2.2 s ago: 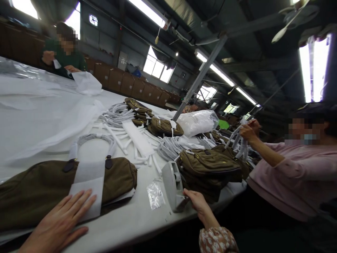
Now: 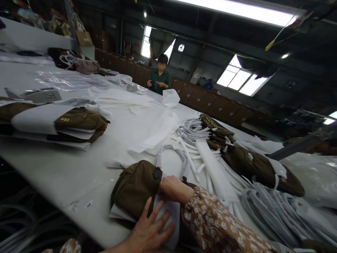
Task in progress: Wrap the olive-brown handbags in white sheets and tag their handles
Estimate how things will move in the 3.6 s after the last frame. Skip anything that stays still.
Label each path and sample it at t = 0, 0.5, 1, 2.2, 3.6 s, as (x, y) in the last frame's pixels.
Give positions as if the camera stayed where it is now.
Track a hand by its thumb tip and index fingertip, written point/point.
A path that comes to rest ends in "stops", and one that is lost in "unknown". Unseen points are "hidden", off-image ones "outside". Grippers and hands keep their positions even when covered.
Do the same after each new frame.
left hand: outside/(175, 223) (167, 247)/(174, 230) (161, 247)/(170, 236) (161, 249)/(172, 234) (169, 246)/(177, 226)
right hand: (163, 193)/(163, 194) (178, 198)/(179, 191) outside outside (182, 196)/(181, 195)

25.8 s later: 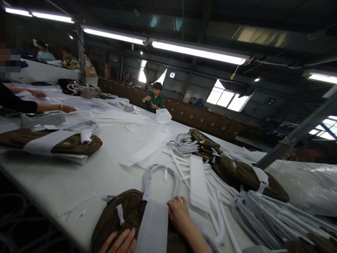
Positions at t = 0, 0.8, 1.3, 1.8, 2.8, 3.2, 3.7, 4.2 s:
olive-brown handbag with white wrap: (150, 226) (150, 220) (151, 228) (152, 231) (154, 225) (159, 221) (155, 227) (154, 240)
right hand: (171, 207)/(167, 209) (169, 201)/(168, 204) (173, 211)/(172, 211) (173, 211)/(172, 209) (188, 224)/(185, 216) (190, 217)/(185, 214) (186, 211)/(185, 209) outside/(161, 235)

